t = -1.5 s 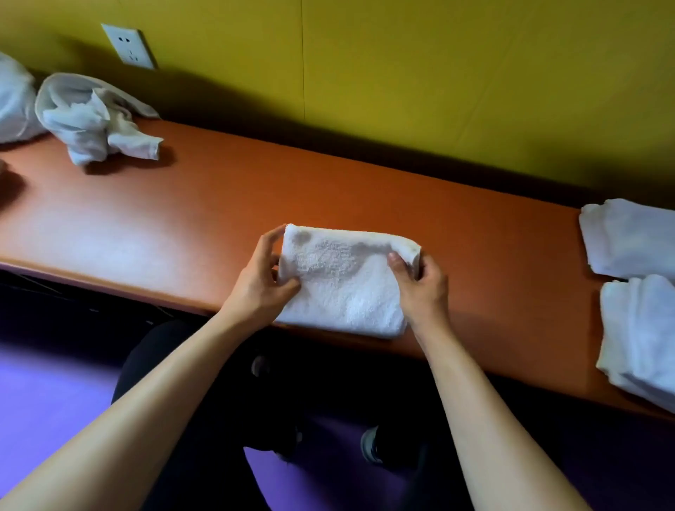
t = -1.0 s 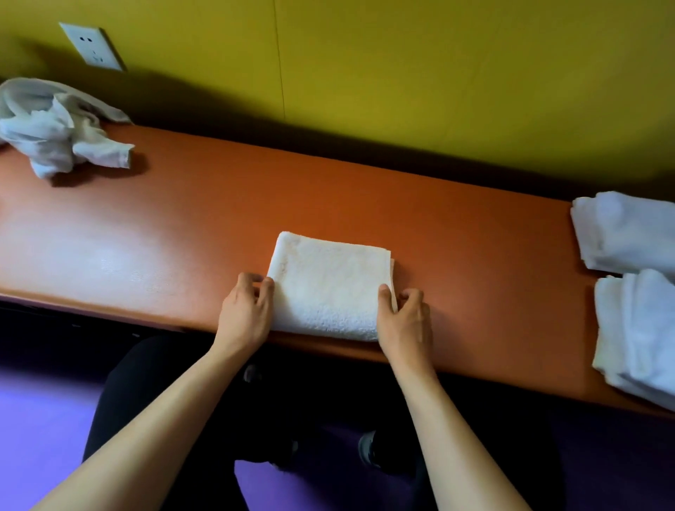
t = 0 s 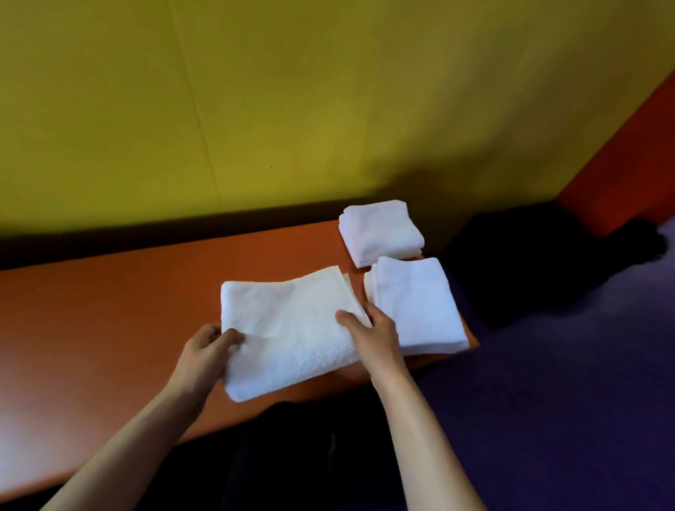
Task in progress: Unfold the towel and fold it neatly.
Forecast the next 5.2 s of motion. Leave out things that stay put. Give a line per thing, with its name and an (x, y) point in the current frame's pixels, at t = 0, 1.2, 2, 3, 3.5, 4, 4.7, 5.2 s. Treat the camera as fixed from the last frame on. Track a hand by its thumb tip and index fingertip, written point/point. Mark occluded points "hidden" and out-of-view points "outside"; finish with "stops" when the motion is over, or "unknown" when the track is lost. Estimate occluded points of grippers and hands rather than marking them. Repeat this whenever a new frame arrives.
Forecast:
off-white terry towel: (291, 331) (405, 295) (406, 285) stops
white towel with gray mark: outside outside outside outside outside outside outside (58, 354)
left hand: (244, 336)/(237, 344) (408, 343)/(386, 314) (379, 347)/(377, 315) outside outside outside outside outside
right hand: (339, 313)/(343, 313) (428, 280)/(445, 257) (410, 291)/(416, 265) outside outside outside outside outside

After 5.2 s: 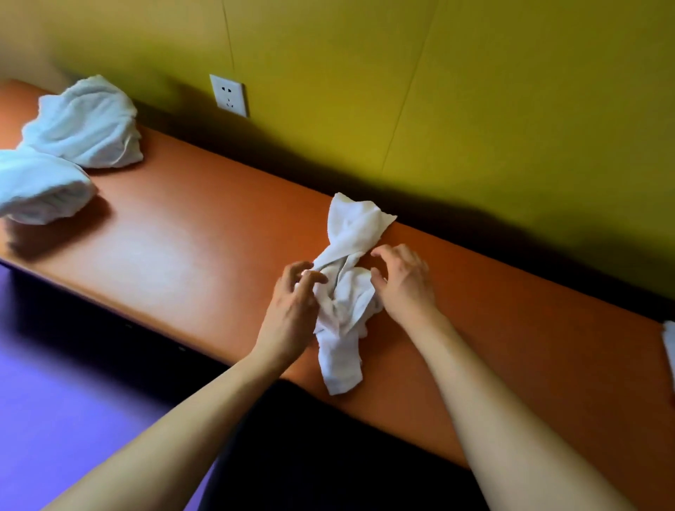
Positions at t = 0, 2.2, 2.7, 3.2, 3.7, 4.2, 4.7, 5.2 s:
white towel with gray mark: (344, 287) (524, 469) (415, 337) (407, 338) (382, 323) (404, 331) (436, 344) (465, 358)
left hand: (315, 295)/(322, 282) outside/(28, 90) unknown
right hand: (376, 272)/(376, 256) outside outside (593, 280)/(600, 275) (570, 332)/(570, 319) (569, 315)/(579, 315) (624, 316)/(626, 317) (662, 307)/(658, 316)

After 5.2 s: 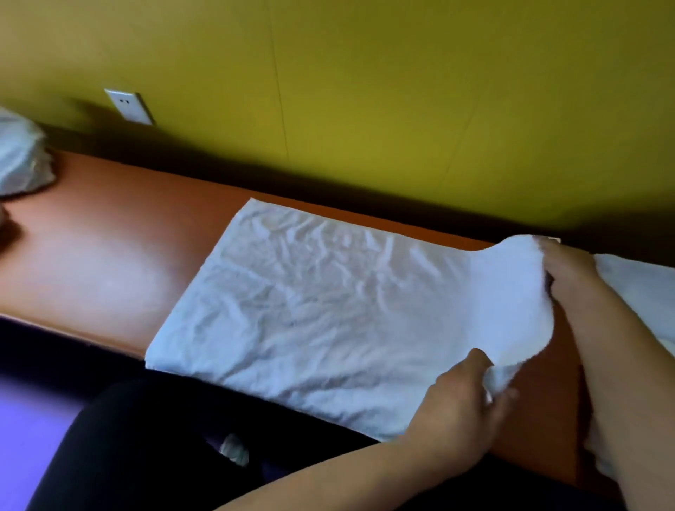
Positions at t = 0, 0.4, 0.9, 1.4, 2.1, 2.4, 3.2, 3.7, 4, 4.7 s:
white towel with gray mark: (353, 316) (291, 301) (244, 321) (257, 309) (253, 338) (240, 369) (274, 303) (285, 301) (282, 301) (308, 309)
left hand: (518, 383)/(488, 383) (304, 321)/(290, 344) (139, 328)/(141, 340) (155, 351)/(135, 356) (133, 367)/(127, 365) (112, 372)/(114, 372) (179, 240)/(181, 257) (233, 274)/(231, 258) (295, 352)/(300, 329) (295, 391)/(293, 354)
right hand: (538, 240)/(544, 249) (417, 182)/(412, 185) (246, 174)/(248, 181) (316, 330)/(323, 321) (361, 410)/(367, 405) (378, 415)/(373, 421) (381, 263)/(383, 268) (368, 265)/(370, 247) (340, 293)/(337, 276) (337, 367)/(353, 345)

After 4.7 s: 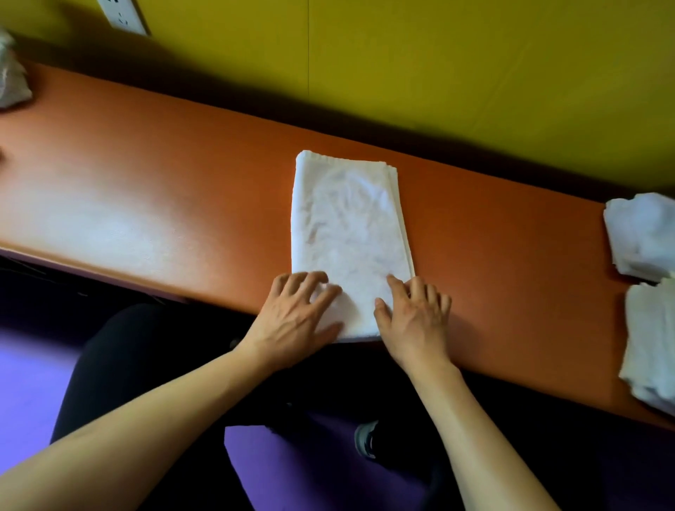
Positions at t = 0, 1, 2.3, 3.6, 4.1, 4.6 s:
white towel with gray mark: (348, 242) (338, 283) (351, 285) outside (659, 233) (659, 233)
left hand: (339, 325)/(333, 289) (279, 264)/(271, 272) (321, 288)/(316, 286) outside/(671, 168) outside (581, 230)/(571, 201)
right hand: (380, 302)/(392, 282) (393, 287)/(403, 294) (409, 291)/(421, 296) outside outside (619, 237)/(618, 207)

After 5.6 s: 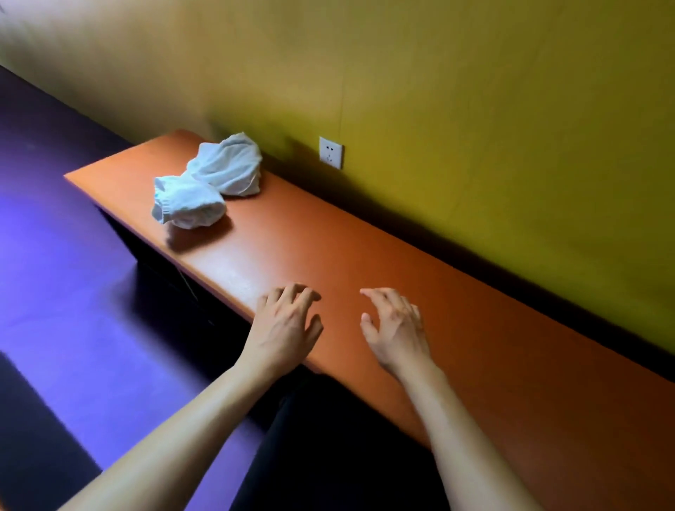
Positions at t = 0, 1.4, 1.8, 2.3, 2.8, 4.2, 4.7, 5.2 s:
white towel with blue tag: (188, 201) (210, 218) (297, 263) (391, 317) (452, 371) (585, 470) (547, 459) (526, 424)
left hand: (317, 318)/(315, 302) (231, 245)/(233, 244) (324, 292)/(325, 289) (388, 271)/(378, 277) (426, 283)/(429, 287) (600, 168)/(517, 211) unknown
right hand: (365, 314)/(362, 290) (304, 284)/(304, 259) (327, 331)/(333, 306) (408, 332)/(405, 319) (497, 341)/(488, 325) (638, 385)/(625, 366) outside outside

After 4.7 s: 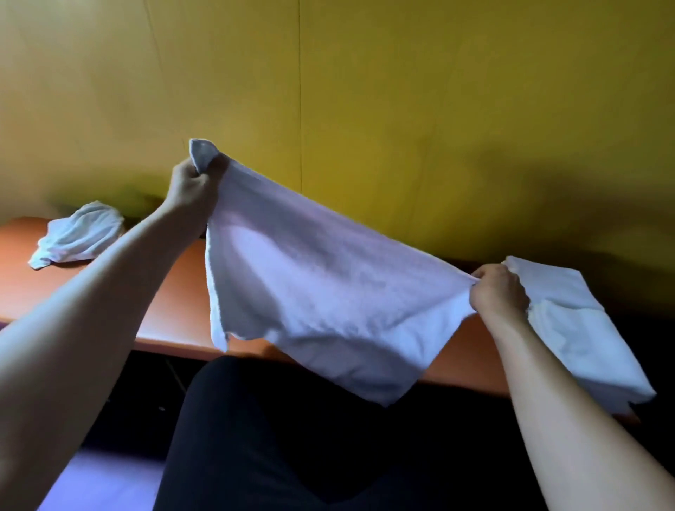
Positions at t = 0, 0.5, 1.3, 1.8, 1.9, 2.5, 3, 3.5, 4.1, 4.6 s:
white towel with blue tag: (337, 284) (336, 294) (335, 331) (336, 321) (335, 317) (337, 311) (337, 317) (336, 325) (341, 321) (344, 310)
right hand: (487, 287)/(476, 280) (473, 225)/(475, 226) (425, 255)/(428, 254) (417, 340)/(444, 344) (417, 349)/(446, 357) (460, 328)/(468, 324) (460, 317)/(460, 312) (414, 298)/(406, 297) (428, 294)/(428, 284) (424, 272)/(431, 271)

